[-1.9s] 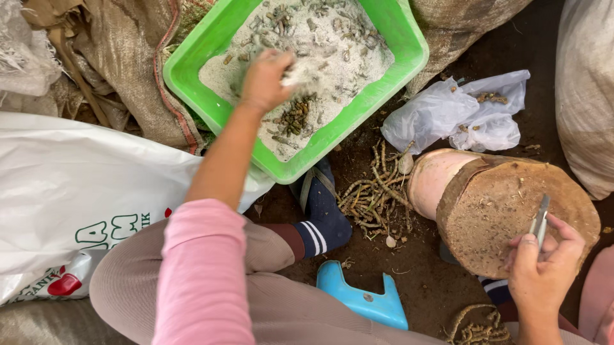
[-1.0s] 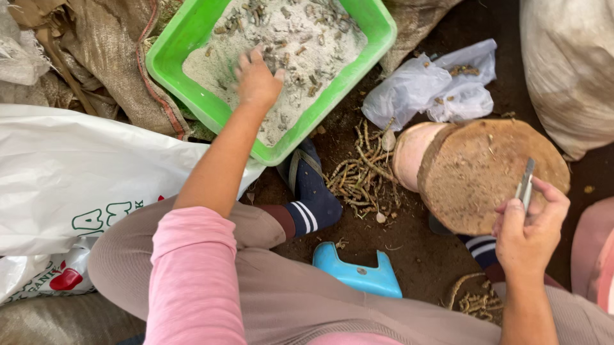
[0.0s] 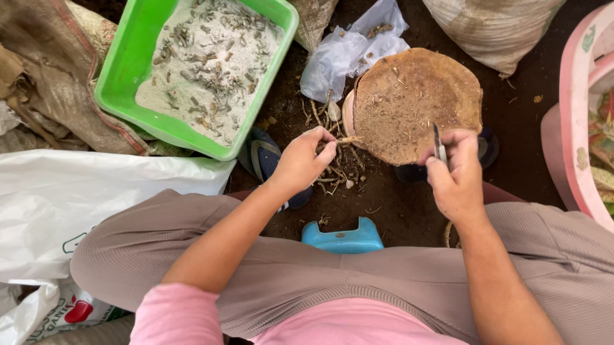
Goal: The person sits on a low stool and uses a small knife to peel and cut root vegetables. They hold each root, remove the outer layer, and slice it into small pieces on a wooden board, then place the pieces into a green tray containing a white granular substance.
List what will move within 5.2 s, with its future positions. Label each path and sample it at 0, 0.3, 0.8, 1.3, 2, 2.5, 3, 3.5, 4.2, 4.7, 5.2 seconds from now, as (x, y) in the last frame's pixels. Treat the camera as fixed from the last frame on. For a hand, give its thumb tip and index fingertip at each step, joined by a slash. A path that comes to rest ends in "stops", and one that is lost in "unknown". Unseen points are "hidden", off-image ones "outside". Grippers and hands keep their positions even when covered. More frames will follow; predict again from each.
small utility knife with blue end: (439, 150) (442, 176) (461, 184) (454, 169) (439, 165) (415, 145) (406, 125) (426, 139) (388, 108) (396, 111) (392, 135)
long knobbly greenish-brown root: (338, 142) (385, 157) (388, 159) (403, 161) (402, 162) (384, 146) (376, 133) (360, 138) (355, 114) (361, 122) (361, 117)
left hand: (336, 147)/(333, 142) (374, 165)/(374, 156) (396, 173)/(404, 149) (403, 170)/(409, 157) (390, 166)/(398, 164) (373, 147)/(380, 152) (365, 135)/(370, 143) (352, 133)/(361, 143) (354, 124)/(356, 120) (357, 133)/(358, 127) (353, 119)/(358, 126)
right hand: (429, 157)/(442, 136) (418, 170)/(418, 136) (469, 182)/(451, 146) (455, 178)/(460, 139) (443, 170)/(445, 144) (425, 148)/(421, 121) (416, 131)/(408, 111) (434, 102)/(404, 94) (396, 110)/(390, 76) (401, 107)/(398, 102) (408, 99)/(389, 97)

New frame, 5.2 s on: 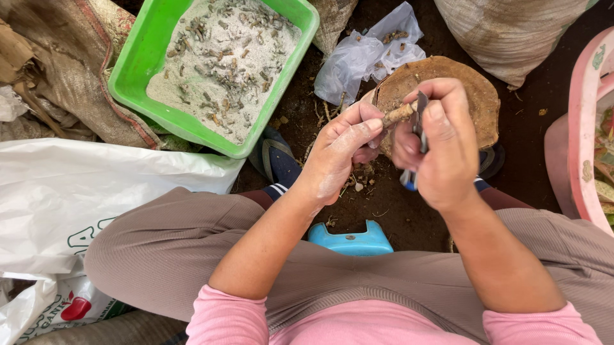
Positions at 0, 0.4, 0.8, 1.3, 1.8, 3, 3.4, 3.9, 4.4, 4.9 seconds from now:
small utility knife with blue end: (416, 140) (435, 112) (450, 89) (438, 170) (411, 165) (421, 170) (408, 166) (404, 163) (418, 169) (405, 168)
long knobbly greenish-brown root: (385, 121) (381, 116) (370, 131) (389, 142) (392, 148) (387, 147) (382, 151) (384, 149) (384, 149) (381, 152)
left hand: (375, 122)/(379, 129) (371, 117)/(379, 128) (366, 113)/(377, 116) (397, 141)/(391, 132) (397, 148)/(390, 145) (387, 155)/(391, 142) (390, 153)/(384, 147) (390, 152)/(385, 147) (387, 152)/(379, 141) (390, 155)/(378, 141)
right hand: (437, 105)/(414, 102) (459, 64)/(447, 58) (447, 59)/(454, 34) (435, 182)/(446, 161) (414, 189)/(418, 159) (419, 187)/(426, 161) (410, 184)/(412, 158) (407, 184)/(409, 157) (418, 185)/(422, 160) (409, 186)/(410, 160)

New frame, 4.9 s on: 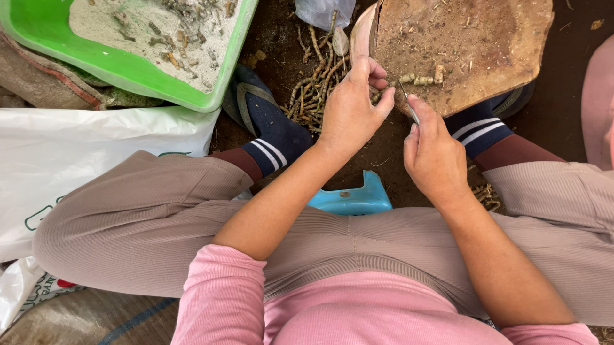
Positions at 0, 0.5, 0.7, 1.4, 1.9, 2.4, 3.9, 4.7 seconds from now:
small utility knife with blue end: (411, 107) (407, 105) (414, 110) (411, 111) (403, 104) (419, 113) (409, 94) (424, 110)
left hand: (392, 92)/(378, 75) (390, 88)/(377, 80) (385, 95)/(378, 83) (393, 89)/(379, 72) (392, 93)/(380, 75) (389, 95)/(376, 84) (385, 85)/(377, 74) (377, 88)/(374, 75)
right hand: (413, 129)/(417, 98) (411, 130)/(414, 100) (415, 126)/(420, 98) (413, 128)/(417, 99) (406, 128)/(410, 97) (418, 128)/(424, 99) (420, 116)/(411, 91) (424, 121)/(426, 93)

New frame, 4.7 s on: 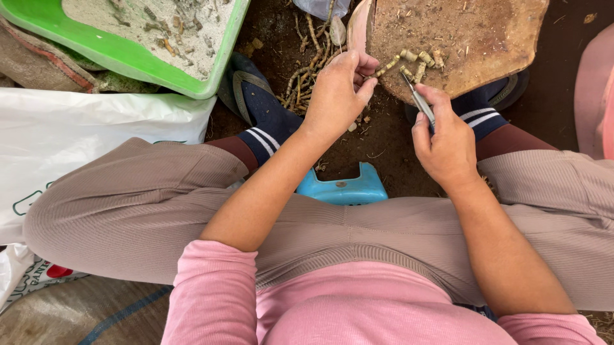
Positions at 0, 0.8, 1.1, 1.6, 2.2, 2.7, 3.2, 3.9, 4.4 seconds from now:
small utility knife with blue end: (421, 103) (406, 95) (398, 83) (406, 93) (399, 93) (398, 96) (435, 84) (499, 66) (500, 65)
handful of short cut root pieces: (421, 63) (421, 63) (421, 63) (421, 63) (421, 63) (421, 63) (421, 63) (430, 59) (421, 51)
left hand: (374, 80)/(372, 67) (380, 79)/(367, 61) (381, 80)/(367, 66) (374, 80)/(368, 73) (379, 83)/(370, 73) (374, 78)/(370, 75) (378, 76)/(370, 74) (435, 77)/(439, 41) (429, 66)/(423, 37)
right hand: (421, 113)/(423, 85) (412, 110)/(406, 83) (407, 109)/(403, 81) (413, 112)/(408, 84) (405, 110)/(401, 82) (403, 112)/(398, 84) (432, 98)/(447, 67) (491, 85)/(504, 60) (492, 82)/(510, 54)

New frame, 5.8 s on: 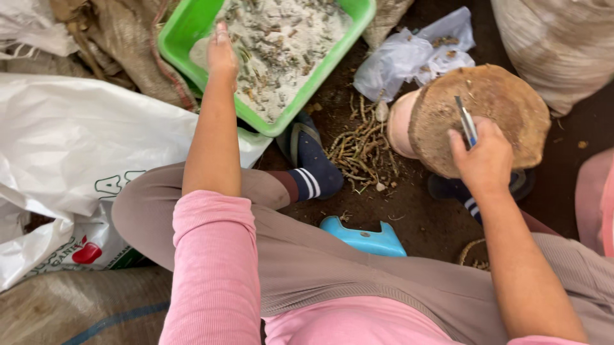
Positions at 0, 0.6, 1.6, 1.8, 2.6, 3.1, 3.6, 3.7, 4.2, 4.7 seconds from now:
small utility knife with blue end: (466, 123) (416, 46) (480, 156) (506, 177) (497, 189) (491, 183) (518, 211) (507, 218) (472, 226) (512, 204)
slender yellowish-brown root: hidden hidden (403, 127) (435, 171) (458, 176) (465, 174) (470, 175) (469, 173) (466, 170) (473, 175)
left hand: (220, 18)/(223, 19) (356, 134)/(344, 138) (405, 100)/(411, 100) (454, 138)/(456, 141) (468, 188)/(466, 171) (478, 186)/(474, 167) (477, 188)/(472, 171) (471, 189)/(467, 172) (465, 183)/(469, 165) (454, 180)/(460, 170)
right hand: (451, 134)/(470, 125) (399, 65)/(403, 39) (472, 168)/(465, 152) (480, 177)/(485, 158) (494, 196)/(517, 159) (488, 188)/(510, 168) (528, 206)/(520, 173) (517, 220)/(513, 178) (477, 234)/(485, 204) (509, 203)/(542, 173)

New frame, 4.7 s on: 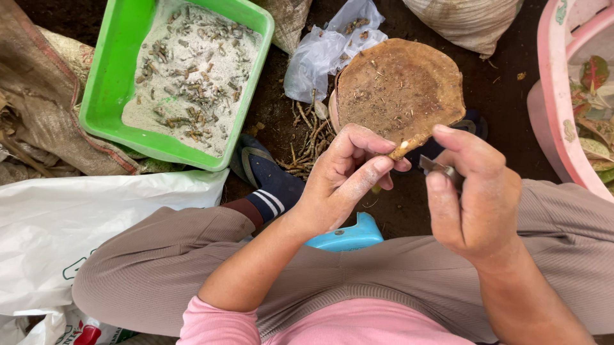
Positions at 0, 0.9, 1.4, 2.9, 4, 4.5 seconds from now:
small utility knife with blue end: (439, 170) (459, 145) (431, 160) (398, 141) (389, 137) (409, 143)
slender yellowish-brown root: (397, 153) (396, 150) (391, 137) (370, 123) (368, 128) (366, 130)
left hand: (382, 164)/(385, 152) (385, 160)/(387, 147) (377, 151)/(383, 142) (368, 129)/(362, 125) (369, 135)/(363, 128) (370, 139)/(358, 123)
right hand: (439, 168)/(452, 133) (449, 143)/(454, 117) (435, 163)/(433, 119) (400, 153)/(400, 131) (394, 151)/(391, 129) (408, 156)/(412, 132)

